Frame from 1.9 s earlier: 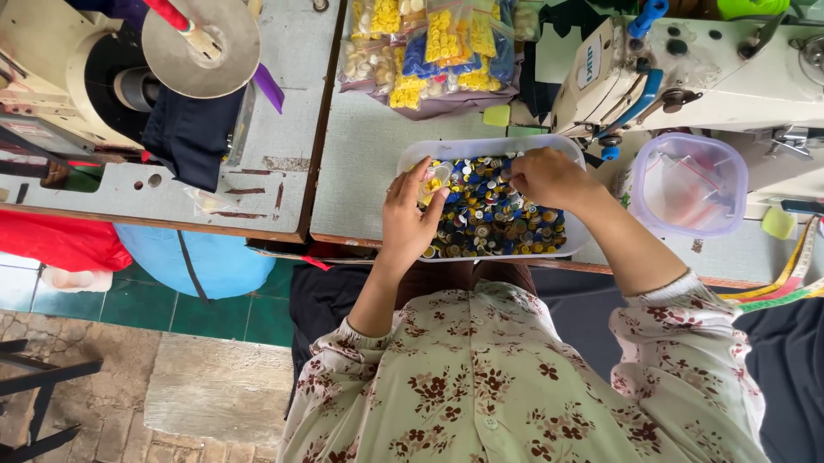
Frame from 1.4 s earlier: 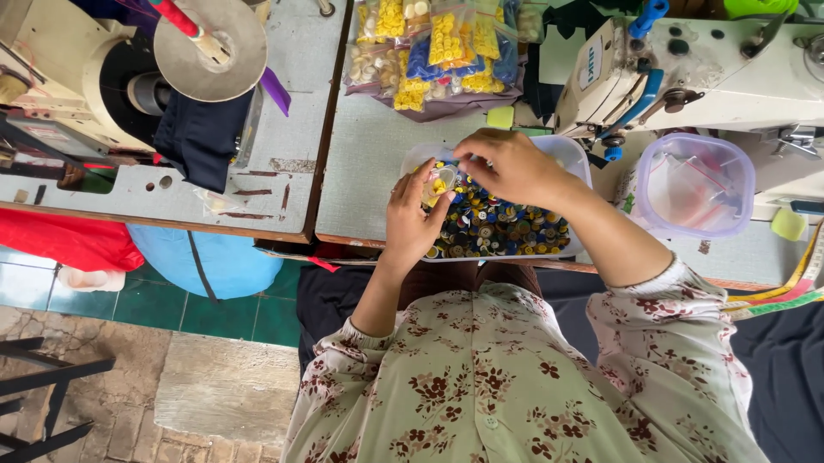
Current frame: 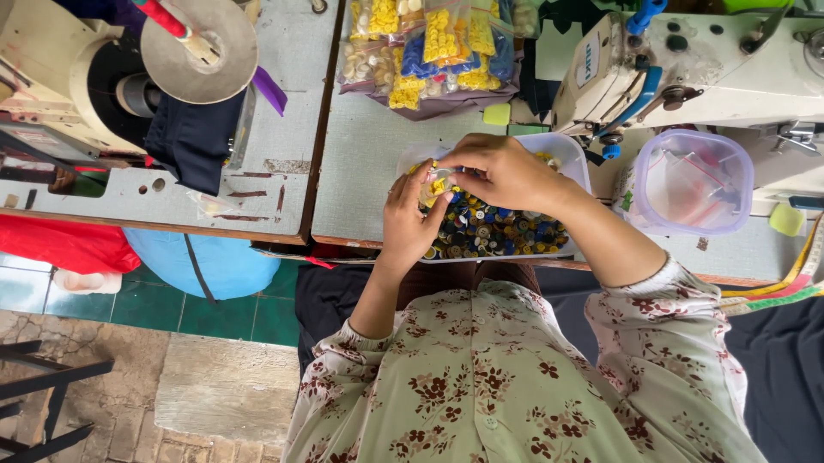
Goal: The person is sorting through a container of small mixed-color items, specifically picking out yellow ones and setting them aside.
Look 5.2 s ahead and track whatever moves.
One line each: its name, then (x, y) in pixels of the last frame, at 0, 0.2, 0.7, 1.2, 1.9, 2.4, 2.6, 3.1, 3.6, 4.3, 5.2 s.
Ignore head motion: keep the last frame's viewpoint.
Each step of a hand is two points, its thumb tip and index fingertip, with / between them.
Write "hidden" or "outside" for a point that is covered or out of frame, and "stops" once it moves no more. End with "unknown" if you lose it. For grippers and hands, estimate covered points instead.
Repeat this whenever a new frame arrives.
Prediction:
right hand: (457, 170)/(443, 169) (487, 161)/(485, 162) (492, 164)/(489, 166) (466, 156)/(458, 156) (488, 171)/(482, 162) (483, 167)/(480, 169) (477, 168)/(473, 170) (467, 176)/(459, 178) (460, 164)/(454, 158) (464, 181)/(466, 177) (458, 182)/(451, 182)

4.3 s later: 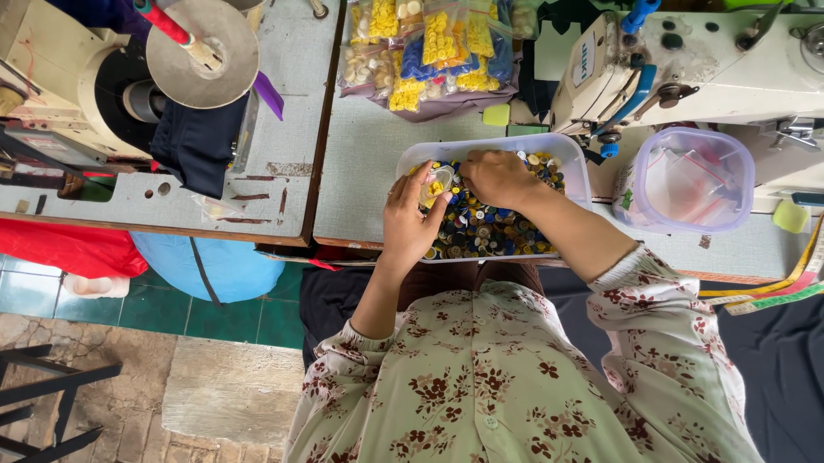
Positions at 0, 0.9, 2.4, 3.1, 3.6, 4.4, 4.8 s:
right hand: (465, 180)/(467, 176) (459, 181)/(451, 182) (440, 177)/(443, 183) (440, 191)/(442, 169) (454, 189)/(456, 189) (452, 187)/(452, 184) (449, 188)/(447, 189)

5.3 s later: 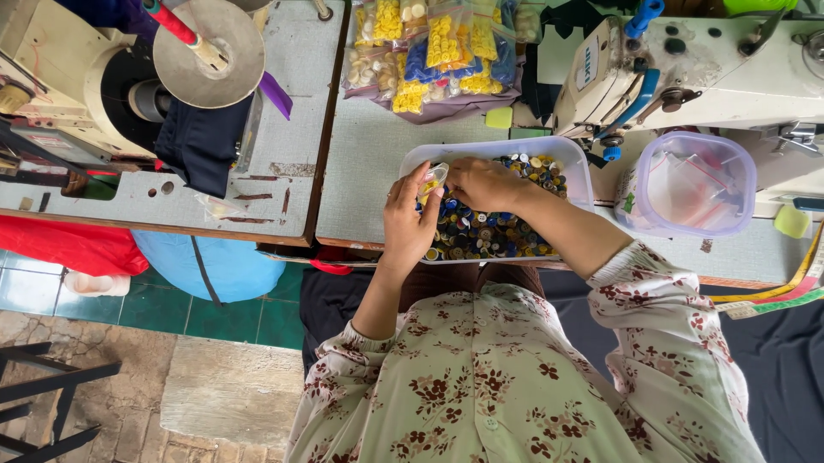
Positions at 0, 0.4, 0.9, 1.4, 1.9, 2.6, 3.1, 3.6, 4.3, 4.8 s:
right hand: (451, 193)/(454, 189) (451, 193)/(453, 192) (460, 191)/(456, 192) (450, 162)/(440, 164) (441, 185)/(436, 192) (474, 164)/(466, 169) (495, 170)/(490, 183) (478, 171)/(475, 171) (447, 182)/(435, 186) (450, 164)/(443, 162)

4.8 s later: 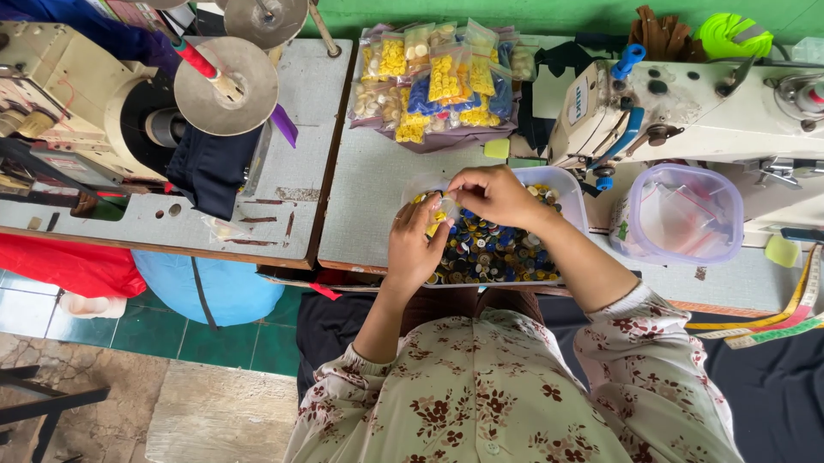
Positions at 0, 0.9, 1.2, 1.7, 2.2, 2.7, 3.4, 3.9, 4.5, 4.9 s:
left hand: (451, 220)/(439, 195) (448, 222)/(436, 198) (446, 222)/(434, 198) (445, 218)/(433, 196) (444, 219)/(432, 197) (444, 219)/(434, 195) (445, 219)/(431, 194) (439, 218)/(426, 191) (429, 214)/(426, 196) (430, 217)/(432, 203)
right hand: (454, 194)/(448, 192) (481, 205)/(475, 205) (463, 214)/(462, 215) (464, 215)/(465, 215) (473, 208)/(466, 209) (472, 216)/(469, 214) (454, 180)/(447, 183) (465, 207)/(464, 209) (461, 193)/(456, 199) (434, 217)/(425, 214)

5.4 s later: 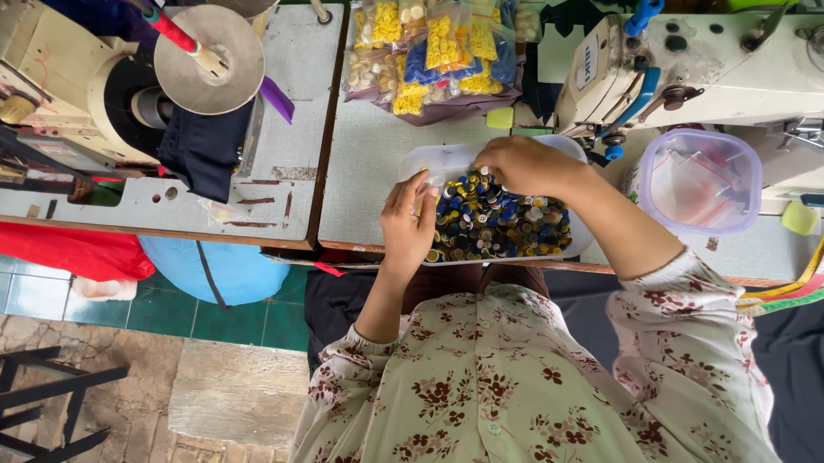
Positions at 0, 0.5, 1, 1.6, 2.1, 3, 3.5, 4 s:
left hand: (433, 189)/(428, 173) (434, 188)/(422, 166) (436, 188)/(424, 166) (441, 191)/(425, 166) (428, 188)/(414, 164) (433, 190)/(416, 166) stops
right hand: (491, 165)/(475, 168) (462, 177)/(449, 181) (450, 183)/(447, 186) (437, 174)/(431, 167) (451, 186)/(453, 188) (453, 173)/(452, 177) (447, 160)/(438, 166) (468, 183)/(469, 180)

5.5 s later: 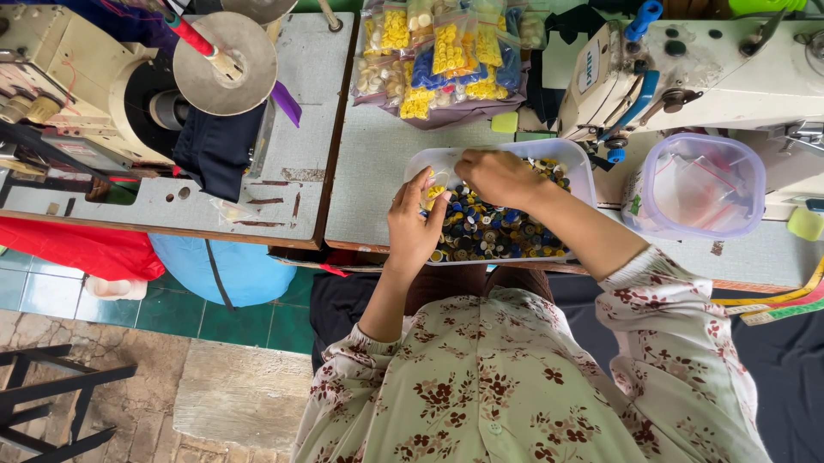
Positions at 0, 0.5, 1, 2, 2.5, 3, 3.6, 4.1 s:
right hand: (468, 176)/(465, 177) (459, 161)/(449, 164) (470, 186)/(467, 191) (488, 192)/(489, 190) (443, 181)/(434, 184) (468, 195)/(459, 193) stops

